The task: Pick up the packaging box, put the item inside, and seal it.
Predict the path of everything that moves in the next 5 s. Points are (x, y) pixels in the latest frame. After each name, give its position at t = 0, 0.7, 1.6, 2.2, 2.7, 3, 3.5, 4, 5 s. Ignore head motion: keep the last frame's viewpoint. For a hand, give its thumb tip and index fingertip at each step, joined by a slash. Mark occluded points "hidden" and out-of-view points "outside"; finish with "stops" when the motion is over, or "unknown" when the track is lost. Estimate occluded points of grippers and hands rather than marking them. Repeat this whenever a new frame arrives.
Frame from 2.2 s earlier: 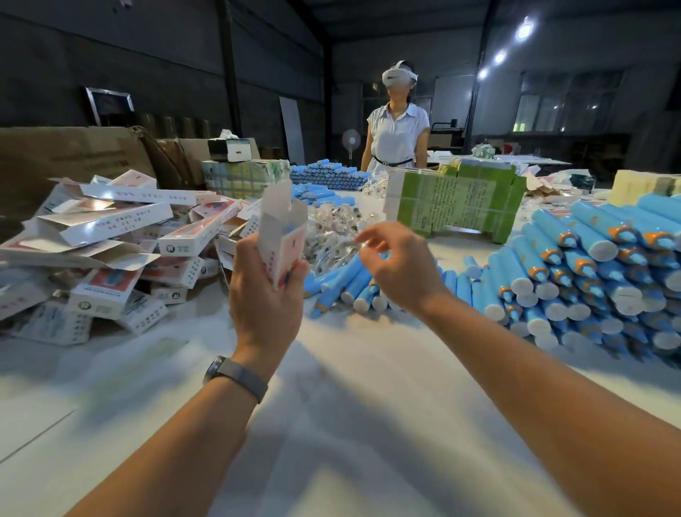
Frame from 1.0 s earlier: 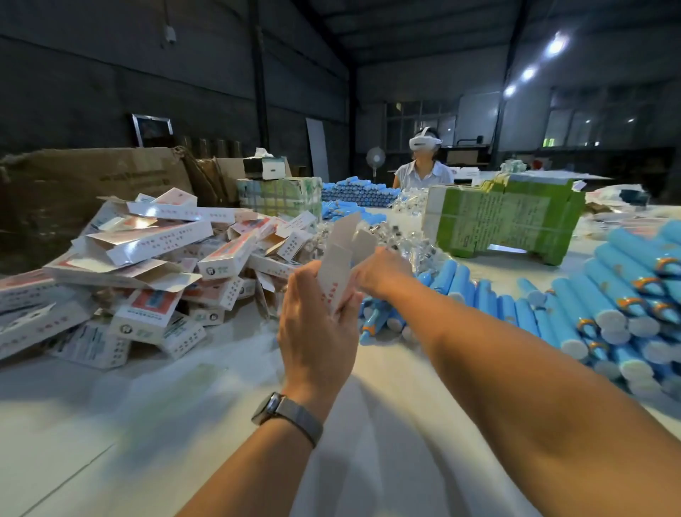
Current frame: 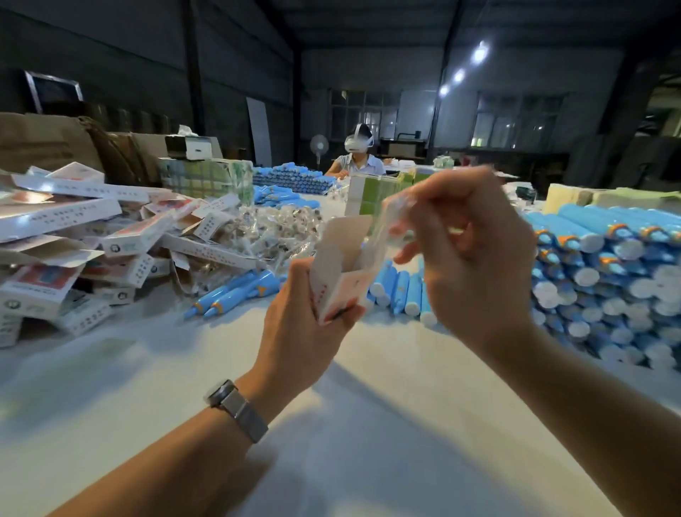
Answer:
white and pink toothbrush box: (343, 282) (377, 297) (357, 294) (361, 316) (362, 323) (362, 324) (366, 324) stops
wrapped toothbrush head: (383, 235) (421, 217) hidden hidden hidden hidden hidden hidden hidden
left hand: (363, 309)/(331, 278) (401, 334)/(373, 288) (393, 325)/(358, 285) (347, 280)/(332, 232) (342, 292)/(360, 256) (343, 290)/(361, 253) (347, 290)/(345, 244) (350, 289)/(364, 253) (350, 290)/(365, 243)
right hand: (415, 191)/(419, 185) (454, 165)/(475, 156) (380, 251)/(371, 253) (360, 271)/(369, 208) (358, 277)/(395, 232) (365, 269)/(379, 256) (371, 259)/(376, 234) (369, 263)/(361, 243) (373, 259)/(366, 251)

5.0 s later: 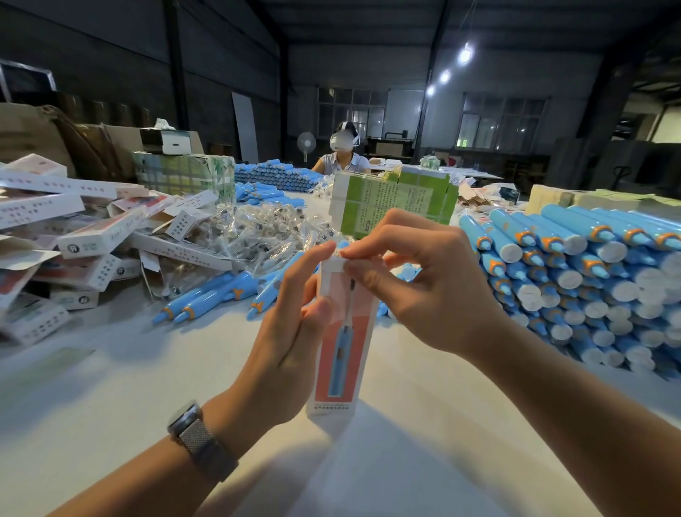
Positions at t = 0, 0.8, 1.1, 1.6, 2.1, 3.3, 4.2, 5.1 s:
white and pink toothbrush box: (343, 336) (341, 333) (339, 335) (366, 330) hidden outside hidden hidden
white and pink toothbrush box: (183, 253) (183, 253) (183, 253) (183, 253) hidden hidden (180, 255) (268, 278)
left hand: (324, 296)/(339, 245) (324, 295)/(334, 249) (323, 299)/(335, 263) (322, 298)/(320, 238) unknown
right hand: (349, 262)/(342, 254) (355, 260)/(342, 252) (346, 267)/(338, 260) (325, 302)/(344, 214) unknown

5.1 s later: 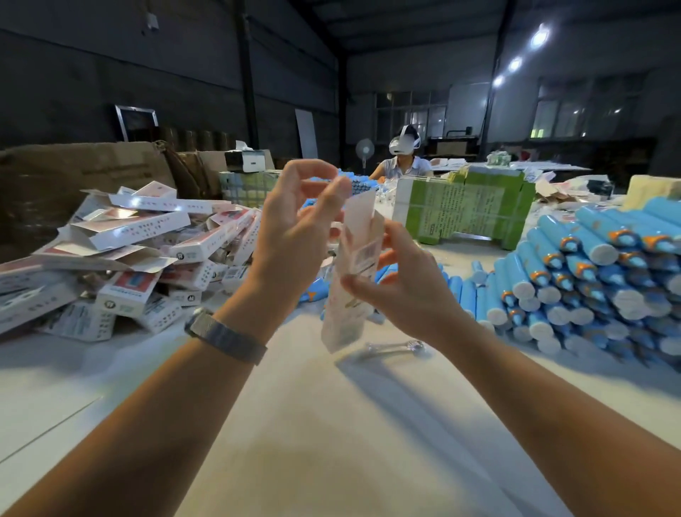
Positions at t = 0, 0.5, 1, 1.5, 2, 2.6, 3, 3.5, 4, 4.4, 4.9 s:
white and pink toothbrush box: (352, 279) (350, 293) (350, 305) (355, 301) (355, 302) (344, 297) (346, 296) (342, 295) (341, 293) (338, 290) (351, 295)
wrapped toothbrush head: (392, 348) (392, 348) (392, 348) (392, 348) (392, 348) (392, 348) (392, 348) (392, 348) (405, 353) (400, 280) (372, 226)
blue electric toothbrush handle: hidden hidden hidden (429, 296) (430, 260) (423, 165) (387, 200) (366, 245) hidden hidden hidden
left hand: (347, 178)/(342, 175) (377, 318)/(359, 271) (356, 286)/(367, 287) (356, 284)/(373, 278) (359, 286)/(372, 267) (352, 286)/(357, 263) (354, 284)/(357, 268) (354, 281)/(352, 272) (346, 283)/(349, 270) (342, 279)/(348, 268) (357, 287)/(360, 275)
right hand: (342, 280)/(356, 229) (428, 263)/(416, 250) (434, 307)/(426, 290) (427, 301)/(435, 283) (419, 271)/(447, 226) (413, 167)/(491, 70) (366, 222)/(408, 149) (369, 245)/(368, 239) (396, 359)/(382, 335) (396, 268)/(380, 226) (374, 212)/(380, 183)

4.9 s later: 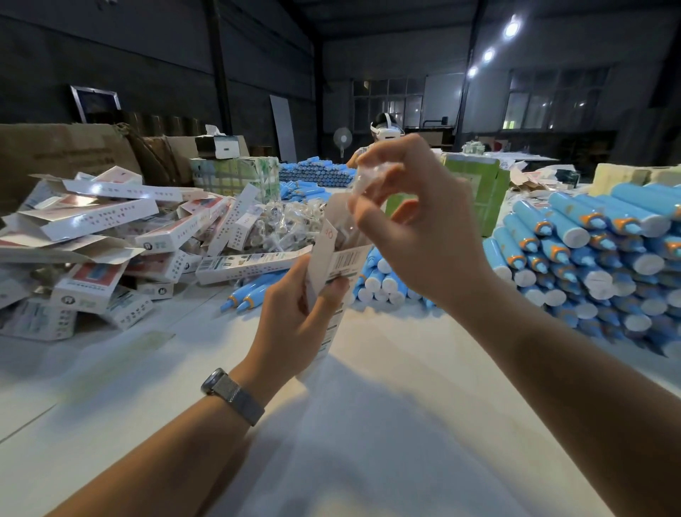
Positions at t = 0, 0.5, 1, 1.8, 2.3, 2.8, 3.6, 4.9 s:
white and pink toothbrush box: (333, 282) (324, 286) (333, 295) (334, 301) (341, 304) (340, 306) stops
left hand: (339, 274)/(342, 262) (338, 272)/(339, 267) (341, 268)/(298, 210) (334, 271)/(325, 239) (341, 273)/(329, 237) (345, 276)/(326, 234) (322, 249)/(326, 237) (310, 236)/(323, 231)
right hand: (356, 195)/(361, 164) (335, 239)/(331, 245) (342, 243)/(354, 208) (341, 253)/(351, 236) (342, 251)/(369, 221) (346, 249)/(342, 240) (341, 249)/(336, 240) (327, 234)/(336, 241)

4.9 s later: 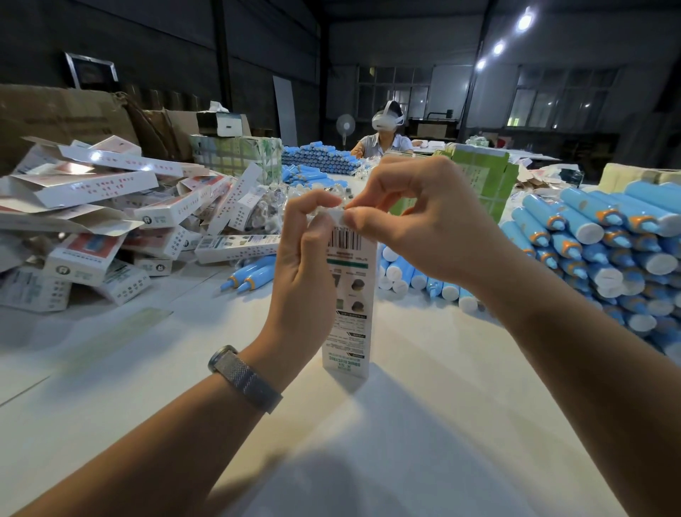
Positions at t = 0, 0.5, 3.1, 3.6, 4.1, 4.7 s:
white and pink toothbrush box: (350, 293) (351, 292) hidden hidden outside hidden
white and pink toothbrush box: (243, 246) (243, 246) (243, 246) (243, 246) (243, 246) (258, 245)
right hand: (341, 214)/(350, 221) (356, 218)/(364, 219) unknown

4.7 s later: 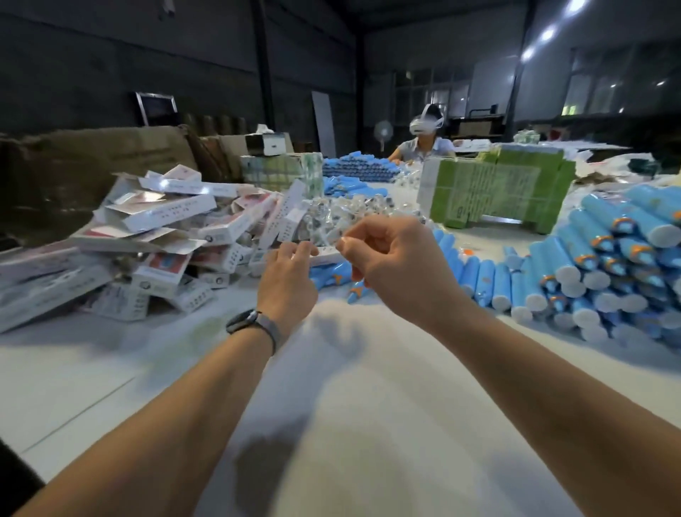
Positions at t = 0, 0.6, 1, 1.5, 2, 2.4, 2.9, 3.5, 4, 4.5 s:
white and pink toothbrush box: (303, 257) (332, 235) (385, 251) (395, 285) (385, 280) (389, 287) (388, 287) (390, 281) stops
blue electric toothbrush handle: hidden hidden hidden hidden hidden hidden hidden (462, 316) (474, 248) (465, 160)
left hand: (298, 280)/(308, 250) (308, 255)/(312, 227) (390, 272)/(390, 242) (426, 308)/(402, 256) (404, 279)/(378, 267) (402, 283)/(394, 276) (403, 285)/(395, 266) (403, 286)/(408, 268) (402, 286)/(404, 270) (397, 285)/(391, 274)
right hand: (341, 238)/(342, 254) (385, 214)/(383, 231) (421, 196)/(423, 170) (365, 260)/(411, 187) (441, 201)/(443, 187) (466, 301)/(466, 295) (444, 289)/(456, 293) (446, 301)/(459, 295) (466, 233)/(481, 214) (443, 160)/(527, 54)

